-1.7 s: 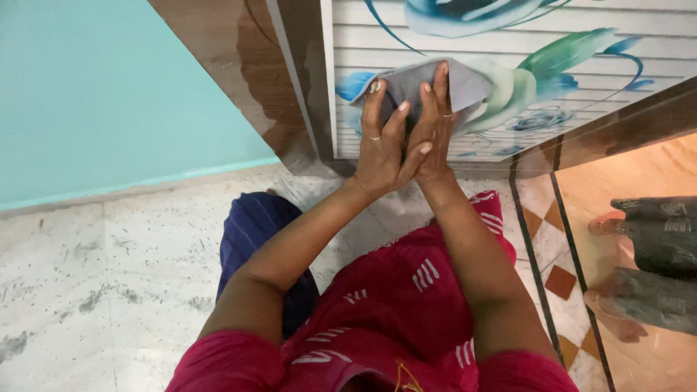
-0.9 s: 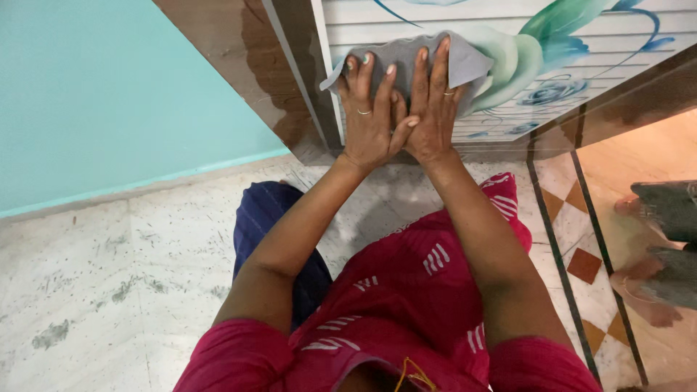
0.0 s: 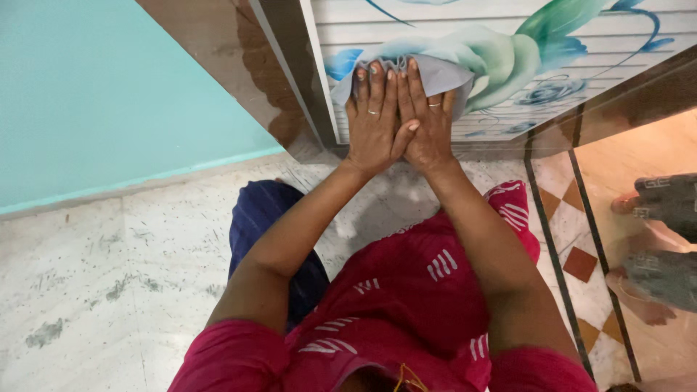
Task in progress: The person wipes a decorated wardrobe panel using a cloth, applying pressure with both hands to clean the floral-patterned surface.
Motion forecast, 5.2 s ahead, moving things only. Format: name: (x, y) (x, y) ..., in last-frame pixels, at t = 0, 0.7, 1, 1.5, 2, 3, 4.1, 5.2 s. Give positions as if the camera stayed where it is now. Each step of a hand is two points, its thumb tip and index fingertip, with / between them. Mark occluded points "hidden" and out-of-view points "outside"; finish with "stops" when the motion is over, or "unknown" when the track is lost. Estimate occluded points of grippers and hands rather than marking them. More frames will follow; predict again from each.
grey cleaning cloth: (403, 83) (415, 62) (393, 68) (399, 62) (392, 69) (411, 63) (535, 63) (396, 73)
left hand: (413, 119)/(386, 74) (435, 103)/(424, 46) (405, 104)/(389, 55) (428, 99)/(400, 43) (405, 102)/(391, 56) (424, 103)/(414, 51) (567, 98)/(578, 50) (424, 110)/(413, 59)
right hand: (396, 108)/(401, 73) (409, 85)/(440, 45) (389, 89)/(407, 53) (412, 86)/(447, 48) (385, 87)/(403, 54) (408, 89)/(436, 44) (526, 68)/(593, 54) (398, 94)/(430, 63)

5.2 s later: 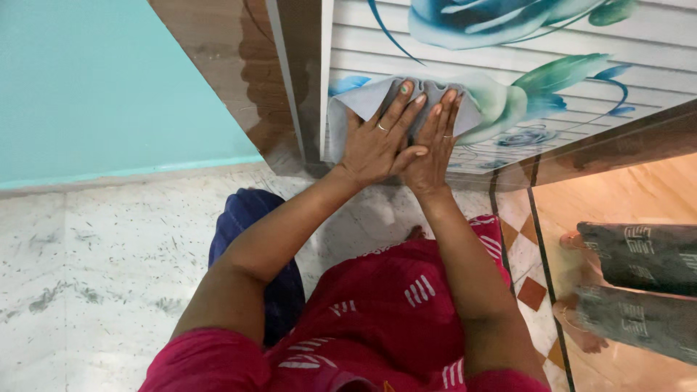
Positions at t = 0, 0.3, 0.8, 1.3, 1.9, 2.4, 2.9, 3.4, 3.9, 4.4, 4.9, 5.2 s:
grey cleaning cloth: (401, 109) (404, 103) (400, 108) (402, 118) (409, 110) (401, 109) (418, 110) (396, 110) (430, 101) (468, 105) (423, 105) (398, 114)
left hand: (425, 147)/(418, 97) (426, 143)/(421, 92) (412, 140)/(404, 96) (420, 148)/(416, 105) (418, 141)/(423, 101) (417, 140)/(409, 97) (428, 148)/(426, 104) (407, 150)/(402, 105) (468, 133)/(462, 83) (483, 148)/(495, 106) (434, 155)/(432, 101) (406, 155)/(401, 109)
right hand: (400, 128)/(436, 104) (408, 133)/(438, 94) (396, 125)/(413, 97) (402, 137)/(423, 107) (402, 133)/(437, 100) (401, 130)/(412, 97) (407, 131)/(448, 100) (392, 125)/(423, 98) (442, 109)/(478, 77) (481, 122)/(537, 90) (418, 135)/(464, 96) (394, 123)/(414, 98)

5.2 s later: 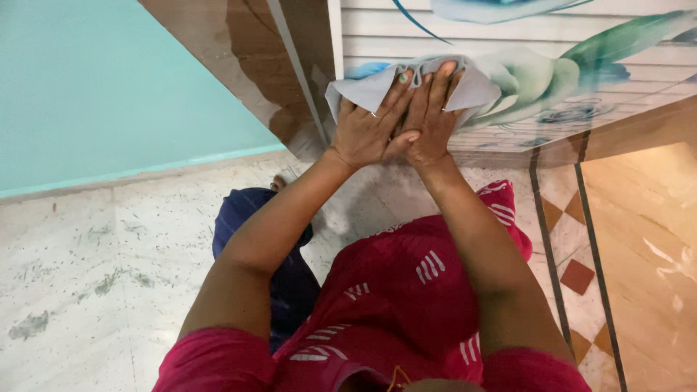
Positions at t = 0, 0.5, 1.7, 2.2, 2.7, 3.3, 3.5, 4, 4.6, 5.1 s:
grey cleaning cloth: (412, 89) (417, 89) (409, 83) (441, 79) (421, 84) (474, 67) (534, 51) (558, 59) (426, 66) (443, 66)
left hand: (420, 134)/(415, 84) (430, 132)/(422, 82) (429, 122)/(414, 68) (451, 122)/(450, 73) (424, 124)/(424, 76) (491, 111)/(491, 53) (555, 98)/(581, 42) (560, 111)/(579, 50) (447, 106)/(434, 53) (445, 107)/(433, 57)
right hand: (407, 100)/(430, 72) (417, 108)/(430, 80) (408, 99)/(429, 63) (429, 91)/(475, 60) (408, 94)/(451, 61) (476, 75)/(517, 43) (548, 86)/(617, 44) (561, 83)/(630, 63) (424, 86)/(460, 58) (430, 85)/(468, 57)

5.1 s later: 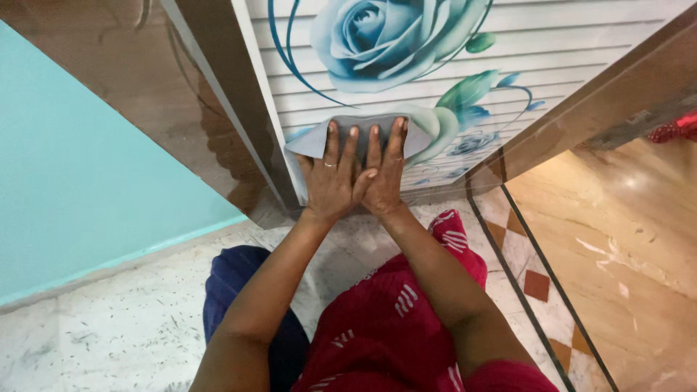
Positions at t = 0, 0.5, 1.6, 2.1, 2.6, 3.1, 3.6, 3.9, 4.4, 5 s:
grey cleaning cloth: (359, 136) (350, 136) (334, 170) (336, 178) (344, 166) (333, 143) (340, 150) (344, 160) (352, 155) (293, 236)
left hand: (371, 169)/(349, 130) (372, 169)/(349, 130) (297, 140)/(293, 139) (303, 152)/(294, 151) (313, 156)/(308, 147) (359, 172)/(324, 130) (360, 174)/(340, 135) (358, 174)/(337, 138) (306, 148)/(301, 135) (305, 156)/(301, 153)
right hand: (353, 153)/(377, 127) (353, 155)/(373, 130) (371, 139)/(373, 130) (388, 145)/(395, 143) (384, 142)/(388, 131) (337, 152)/(359, 126) (342, 157)/(359, 130) (370, 153)/(383, 141) (395, 139)/(395, 138) (370, 177)/(372, 172)

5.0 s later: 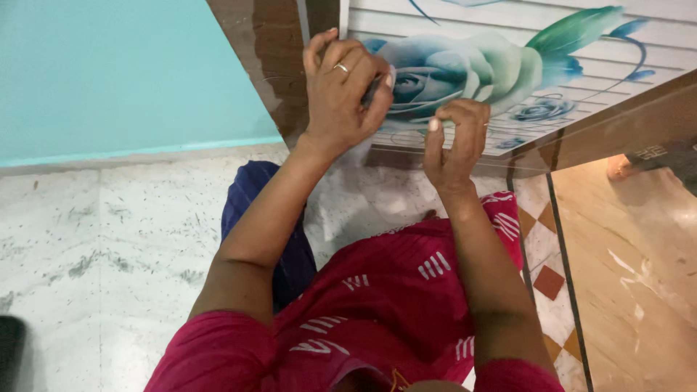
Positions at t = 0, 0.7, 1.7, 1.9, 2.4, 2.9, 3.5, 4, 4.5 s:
grey cleaning cloth: (351, 158) (421, 94) (417, 111) (416, 112) (411, 95) (408, 68) (517, 76) (534, 13) (474, 11)
left hand: (385, 75)/(383, 69) (405, 45)/(402, 36) (388, 60)/(385, 53) (378, 53)/(376, 49) (369, 53)/(367, 48) (413, 106)/(394, 52) (516, 119)/(514, 70) unknown
right hand: (440, 118)/(444, 113) (441, 117)/(457, 103) (477, 95)/(485, 84) (479, 84)/(489, 73) (471, 79)/(478, 68) (405, 86)/(439, 48) (504, 75)/(566, 64) (563, 26)/outside (494, 9)/outside

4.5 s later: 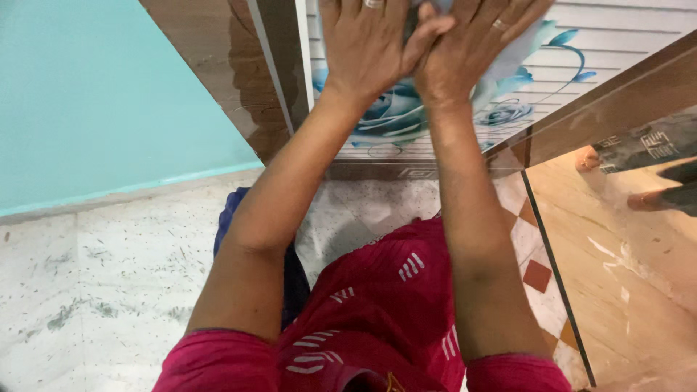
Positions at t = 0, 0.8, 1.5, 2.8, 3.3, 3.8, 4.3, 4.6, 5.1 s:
grey cleaning cloth: (419, 20) (384, 91) (385, 80) (399, 98) (380, 94) (397, 79) (408, 79) (399, 77) (390, 60)
left hand: (430, 32)/outside (320, 144)/(332, 143) (331, 93)/(326, 85) (339, 49)/(339, 33) (332, 45)/(316, 37) (399, 81)/(379, 51) (399, 88)/(374, 49) (401, 96)/(373, 51) (397, 93)/(379, 33)
right hand: (437, 17)/outside (370, 72)/(407, 49) (390, 74)/(419, 41) (476, 85)/(477, 78) (448, 57)/(460, 50) (459, 73)/(485, 76) (507, 62)/(507, 68) (483, 57)/(505, 57) (388, 82)/(425, 39)

